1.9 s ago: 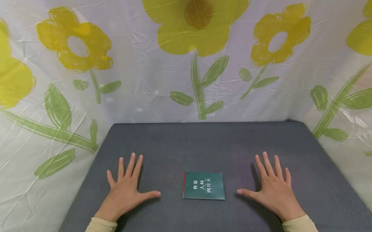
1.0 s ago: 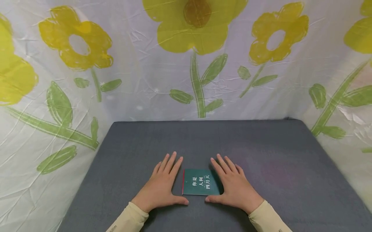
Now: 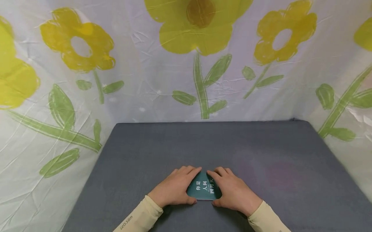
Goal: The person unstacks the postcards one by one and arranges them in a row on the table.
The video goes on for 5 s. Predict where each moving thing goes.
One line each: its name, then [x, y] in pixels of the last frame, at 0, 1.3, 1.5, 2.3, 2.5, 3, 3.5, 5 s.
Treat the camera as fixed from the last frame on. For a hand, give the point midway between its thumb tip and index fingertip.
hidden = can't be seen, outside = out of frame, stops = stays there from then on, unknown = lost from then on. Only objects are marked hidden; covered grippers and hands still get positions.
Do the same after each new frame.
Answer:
teal postcard with large white characters: [206, 186] [176, 174] [160, 171] [135, 162] [134, 161] [133, 162] stops
left hand: [197, 184] [169, 172] [154, 168] [130, 160] [130, 160] [131, 160] [183, 174] [193, 188]
right hand: [206, 187] [180, 174] [165, 171] [140, 161] [140, 161] [142, 159] [186, 169] [205, 191]

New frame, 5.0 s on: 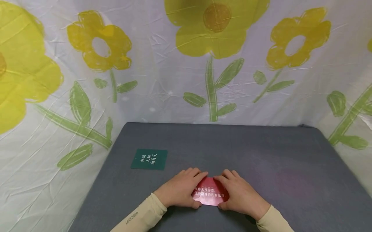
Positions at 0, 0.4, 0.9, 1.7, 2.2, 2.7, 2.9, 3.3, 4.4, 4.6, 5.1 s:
red postcard: [211, 191] [208, 190] [192, 172] [180, 163] [178, 162] [179, 163] [180, 163] [186, 156] stops
left hand: [201, 188] [198, 185] [183, 168] [174, 160] [172, 159] [172, 159] [178, 162] [200, 179] [201, 189] stops
right hand: [213, 192] [211, 189] [196, 172] [185, 163] [184, 162] [184, 162] [188, 163] [205, 176] [212, 192] stops

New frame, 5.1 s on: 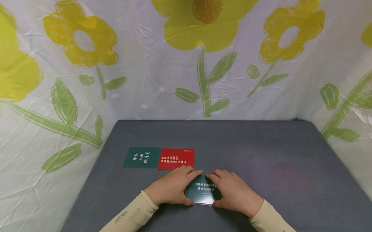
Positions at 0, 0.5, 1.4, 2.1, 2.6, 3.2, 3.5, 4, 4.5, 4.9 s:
teal postcard with two small lines of text: [205, 189] [208, 178] [212, 158] stops
left hand: [195, 187] [198, 176] [202, 156] [201, 157] [201, 156] [200, 157] [200, 156] [200, 156] [200, 155] [196, 172]
right hand: [206, 190] [210, 179] [214, 158] [213, 159] [213, 158] [213, 157] [213, 157] [212, 158] [212, 153] [209, 182]

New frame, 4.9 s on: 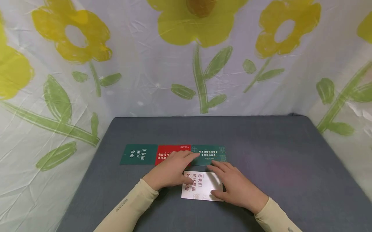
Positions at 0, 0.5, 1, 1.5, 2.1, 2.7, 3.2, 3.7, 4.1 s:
white postcard with red text: [202, 186] [203, 186] [203, 185] [205, 184] [231, 159] [244, 155] stops
left hand: [193, 169] [192, 184] [190, 185] [194, 182] [220, 158] [232, 153] stops
right hand: [206, 178] [203, 187] [203, 186] [206, 183] [236, 159] [247, 153] [246, 154] [246, 155] [243, 152]

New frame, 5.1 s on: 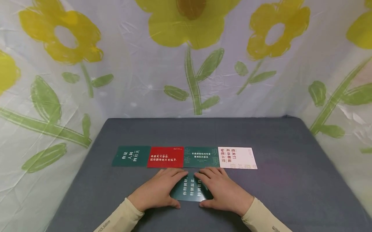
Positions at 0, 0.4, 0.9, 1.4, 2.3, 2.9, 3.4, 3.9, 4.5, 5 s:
teal postcard with three long lines of text: [193, 187] [193, 187] [193, 187] [193, 187] [192, 188] [192, 188] [192, 187] [202, 182] [253, 162] [271, 157]
left hand: [182, 189] [181, 186] [181, 187] [181, 187] [183, 188] [182, 191] [183, 190] [192, 183] [241, 158] [259, 154]
right hand: [194, 188] [195, 187] [196, 187] [197, 186] [196, 189] [195, 189] [195, 190] [205, 183] [253, 162] [271, 155]

